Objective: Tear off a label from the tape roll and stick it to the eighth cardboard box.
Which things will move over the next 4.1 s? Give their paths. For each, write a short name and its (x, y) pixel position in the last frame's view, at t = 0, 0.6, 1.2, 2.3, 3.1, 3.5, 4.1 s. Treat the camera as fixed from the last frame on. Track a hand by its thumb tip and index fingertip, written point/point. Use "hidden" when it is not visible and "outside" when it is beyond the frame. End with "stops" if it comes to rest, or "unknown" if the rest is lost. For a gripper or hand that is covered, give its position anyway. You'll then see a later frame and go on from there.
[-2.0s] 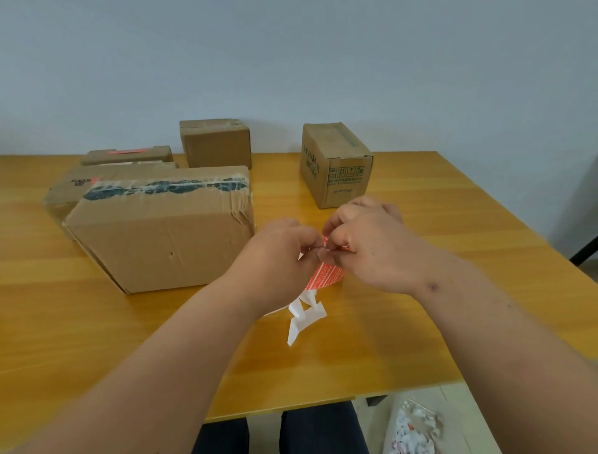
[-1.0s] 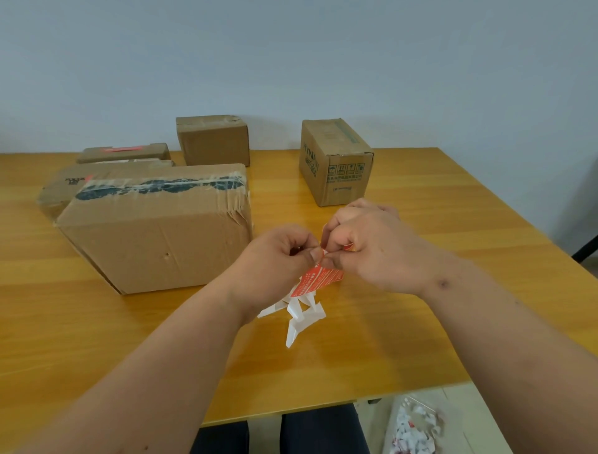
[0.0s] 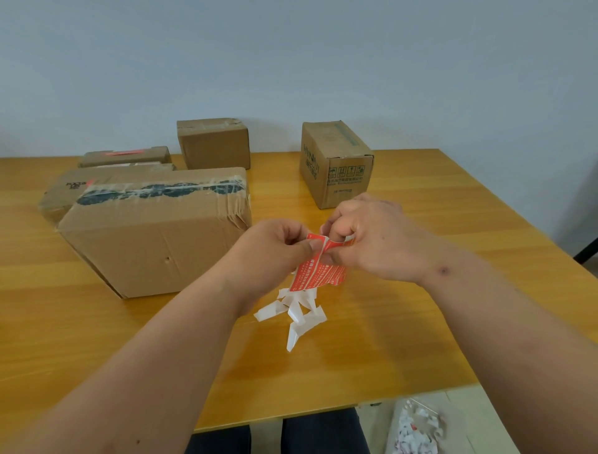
red label tape roll: (326, 270) (329, 267) (331, 265) (332, 263) (333, 260) (333, 251) (337, 263)
red label sticker: hidden (309, 255) (312, 246) (309, 232) (302, 224) (297, 214) (304, 210)
left hand: (323, 238)/(320, 257) (316, 246)/(317, 253) (317, 237)/(319, 247) (312, 242)/(307, 211) (303, 236)/(284, 194) (297, 224)/(279, 187) (300, 215)/(286, 185)
right hand: (315, 255)/(330, 255) (314, 255)/(331, 248) (313, 258)/(327, 256) (314, 252)/(331, 253) (318, 262)/(334, 265) (333, 273)/(343, 272) (303, 237)/(311, 241)

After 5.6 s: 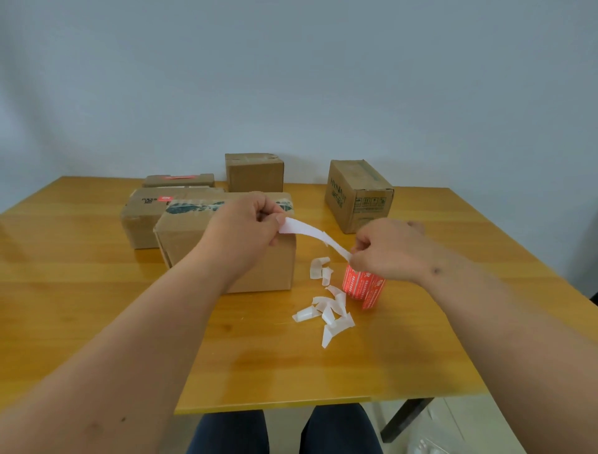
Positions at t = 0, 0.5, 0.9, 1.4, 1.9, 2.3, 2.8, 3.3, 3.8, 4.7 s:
red label sticker: (303, 228) (298, 210) (299, 207) (261, 182) (257, 184) (253, 190) (256, 191) (288, 205) (330, 232) (333, 275)
left hand: (280, 211)/(287, 218) (269, 189)/(277, 196) (267, 197)/(276, 190) (222, 149)/(239, 157) (218, 166)/(221, 165) (219, 180)/(221, 181) (223, 187)/(225, 185) (279, 205)/(279, 189) (331, 243)/(331, 229) (332, 276)/(326, 262)
right hand: (353, 254)/(365, 265) (344, 224)/(326, 223) (308, 208)/(305, 198) (276, 181)/(265, 169) (269, 180)/(260, 175) (262, 187)/(257, 185) (264, 192)/(259, 190) (292, 206)/(288, 200) (337, 234)/(333, 217) (346, 262)/(335, 247)

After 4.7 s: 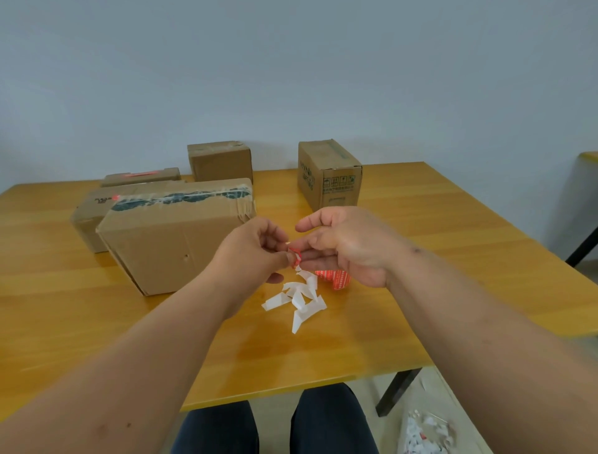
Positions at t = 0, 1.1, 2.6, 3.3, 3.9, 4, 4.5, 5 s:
red label tape roll: (334, 274) (334, 274) (334, 254) (335, 255) (334, 257) (333, 259) (333, 261) (330, 257)
red label sticker: (295, 258) (314, 275) hidden hidden hidden hidden hidden hidden
left hand: (295, 259)/(288, 246) (306, 276)/(312, 272) (290, 262)/(312, 261) (323, 265)/(327, 262) (344, 251)/(340, 258) (341, 249)/(339, 258) (336, 243)/(336, 253) (332, 243)/(332, 255)
right hand: (306, 244)/(295, 229) (342, 245)/(337, 250) (338, 250)/(372, 258) (371, 243)/(354, 250) (346, 250)/(342, 252) (345, 247)/(341, 247) (338, 247)/(339, 250) (335, 243)/(340, 247)

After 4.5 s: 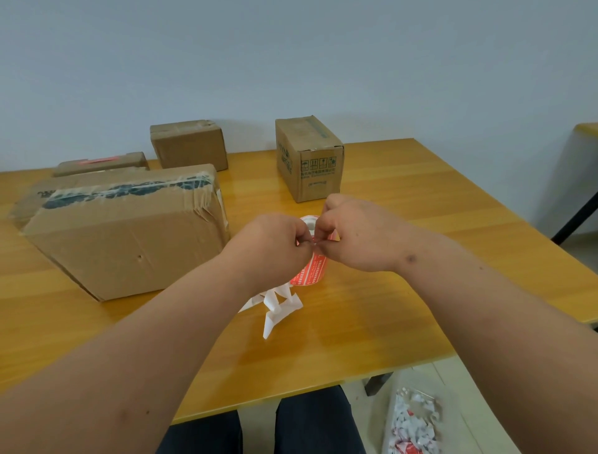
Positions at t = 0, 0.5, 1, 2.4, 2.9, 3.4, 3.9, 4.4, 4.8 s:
red label tape roll: (311, 255) (308, 250) (308, 246) (305, 243) (305, 243) (306, 243) (306, 242) (309, 240) (309, 238)
red label sticker: hidden hidden hidden (289, 241) (288, 238) (291, 237) (290, 236) (285, 227) (279, 226)
left hand: (310, 238)/(312, 248) (306, 237)/(307, 251) (308, 216)/(304, 237) (304, 224)/(297, 239) (302, 215)/(294, 242) (305, 229)/(295, 246) (301, 224)/(292, 249) (290, 224)/(285, 243) (282, 219)/(276, 238)
right hand: (312, 242)/(315, 244) (309, 238)/(315, 242) (308, 241)/(317, 238) (295, 242)/(308, 240) (293, 239)/(304, 241) (293, 249)/(308, 247) (289, 246)/(303, 243) (288, 246)/(294, 242) (292, 249)/(299, 243)

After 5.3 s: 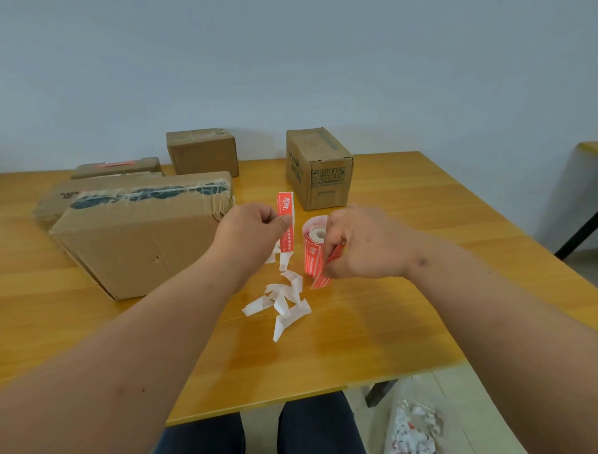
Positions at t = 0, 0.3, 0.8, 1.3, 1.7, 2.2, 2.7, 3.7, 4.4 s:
red label tape roll: (320, 249) (319, 261) stops
red label sticker: (286, 222) (295, 227) (273, 239) (222, 247) (215, 246) (181, 203) (182, 179) (138, 176) (158, 189)
left hand: (287, 210)/(279, 230) (300, 220)/(294, 239) (276, 232)/(266, 229) (235, 206)/(236, 213) (212, 209)/(214, 219) (155, 181)/(162, 181) (152, 153)/(166, 163) (113, 165)/(106, 183) (126, 185)/(120, 188)
right hand: (315, 272)/(324, 269) (301, 197)/(306, 211) (286, 206)/(292, 216) (231, 203)/(237, 220) (213, 209)/(222, 221) (281, 242)/(297, 248) (207, 180)/(203, 206) (166, 162)/(164, 166) (184, 181)/(180, 171)

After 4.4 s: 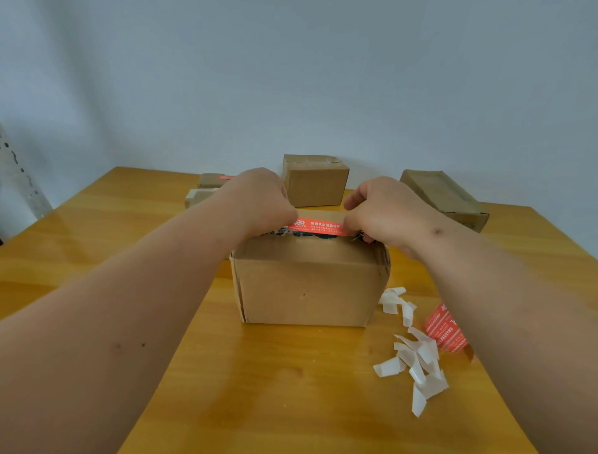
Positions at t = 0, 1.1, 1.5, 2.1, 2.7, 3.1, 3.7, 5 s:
red label sticker: (320, 227) (318, 229) (317, 231) (317, 232) (317, 233) (316, 233) (313, 229) (231, 196)
large cardboard box with dark tape: (308, 270) (308, 270) (308, 270) (308, 270) (308, 270) (308, 270) (308, 270) (222, 232)
left hand: (288, 216)/(284, 219) (290, 212)/(285, 217) (288, 213)/(279, 204) (280, 213)/(285, 205) (298, 222)/(287, 214) (280, 216)/(282, 206) (282, 221)/(280, 206) (213, 211)/(210, 193)
right hand: (344, 222)/(338, 210) (342, 220)/(342, 215) (343, 224)/(341, 220) (344, 223)/(348, 208) (332, 231)/(348, 216) (341, 222)/(350, 216) (345, 228)/(353, 207) (266, 248)/(261, 183)

